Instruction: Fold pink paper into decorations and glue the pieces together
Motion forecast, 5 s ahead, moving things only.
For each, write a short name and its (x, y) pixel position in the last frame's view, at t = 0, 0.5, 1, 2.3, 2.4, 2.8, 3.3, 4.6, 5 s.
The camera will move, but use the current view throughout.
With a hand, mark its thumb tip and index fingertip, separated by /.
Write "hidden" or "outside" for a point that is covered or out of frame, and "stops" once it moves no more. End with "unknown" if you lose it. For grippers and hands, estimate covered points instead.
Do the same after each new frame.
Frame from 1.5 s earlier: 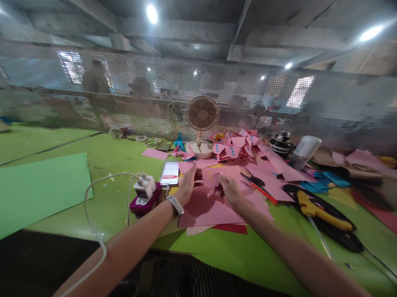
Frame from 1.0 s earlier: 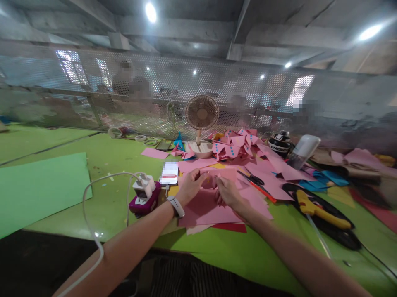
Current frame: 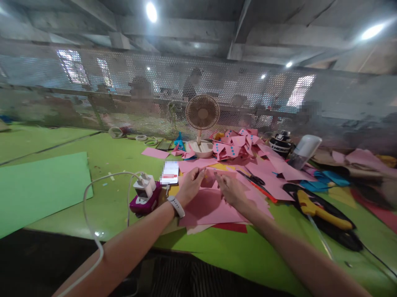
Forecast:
yellow hot glue gun: (318, 211) (318, 211) (318, 211) (311, 205) (310, 205) (313, 196) (315, 207) (235, 180) (234, 182)

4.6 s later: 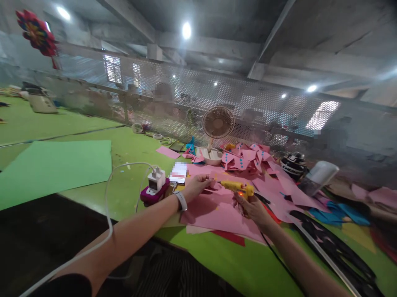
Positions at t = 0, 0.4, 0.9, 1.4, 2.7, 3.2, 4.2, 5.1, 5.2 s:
right hand: (235, 194)/(234, 202) (233, 196)/(235, 203) (232, 196)/(235, 202) (233, 195)/(238, 203) (234, 195)/(237, 201) (233, 196)/(238, 201) (234, 196)/(238, 202) (233, 205)/(231, 202) (241, 192)/(239, 199)

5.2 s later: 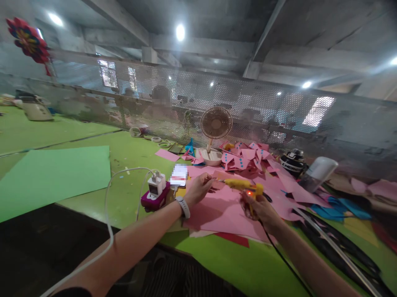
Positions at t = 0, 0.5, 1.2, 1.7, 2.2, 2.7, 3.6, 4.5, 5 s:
folded pink paper piece: (220, 181) (226, 186) (223, 181) (221, 183) (222, 183) (223, 184) (225, 183) stops
yellow hot glue gun: (247, 187) (295, 203) (333, 239) stops
left hand: (218, 179)/(214, 183) (217, 178)/(215, 182) (211, 173)/(208, 176) (212, 174)/(210, 178) (212, 174)/(211, 179) (213, 175)/(211, 179) (222, 184)/(219, 186) (225, 187)/(220, 186) (226, 187)/(221, 187)
right hand: (243, 193)/(241, 199) (294, 210)/(297, 203) (285, 217)/(279, 206) (219, 226)/(218, 205) (225, 211)/(224, 211) (222, 205)/(223, 210) (225, 186)/(226, 190) (228, 186)/(227, 191) (228, 190)/(227, 194)

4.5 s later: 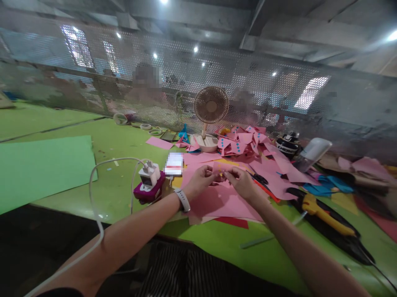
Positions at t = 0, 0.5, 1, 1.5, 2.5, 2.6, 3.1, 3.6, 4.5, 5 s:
folded pink paper piece: (225, 170) (226, 170) (226, 169) (229, 168) (228, 167) (229, 167) (230, 168) (229, 168) (215, 169) (221, 173)
left hand: (223, 174)/(217, 173) (224, 174)/(218, 174) (222, 172)/(219, 174) (224, 174)/(219, 174) (222, 172)/(219, 171) (222, 172)/(219, 171) (223, 174)/(220, 171) (222, 174)/(222, 172) (216, 166)/(212, 170) (223, 177)/(220, 180)
right hand: (225, 173)/(224, 178) (225, 176)/(225, 180) (226, 175)/(224, 176) (226, 175)/(224, 177) (228, 172)/(231, 181) (225, 171)/(225, 181) (224, 174)/(224, 181) (228, 172)/(226, 177) (229, 179)/(225, 186) (234, 170)/(231, 164)

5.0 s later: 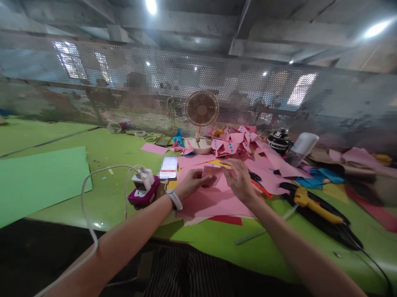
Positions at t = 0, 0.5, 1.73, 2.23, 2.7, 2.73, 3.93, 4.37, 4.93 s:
folded pink paper piece: (212, 174) (213, 178) (199, 167) (201, 170) (195, 166) (194, 167) (197, 172) stops
yellow hot glue gun: (313, 205) (313, 205) (313, 205) (313, 205) (313, 205) (313, 205) hidden hidden (273, 160)
left hand: (214, 177)/(213, 180) (212, 173)/(205, 181) (195, 157)/(197, 161) (211, 173)/(211, 174) (207, 168)/(209, 170) (207, 168)/(209, 170) (207, 168)/(208, 174) (208, 168)/(208, 176) (210, 173)/(208, 178)
right hand: (225, 169)/(222, 165) (220, 172)/(221, 178) (224, 169)/(224, 173) (225, 169)/(222, 171) (262, 168)/(258, 170) (262, 168)/(258, 169) unknown

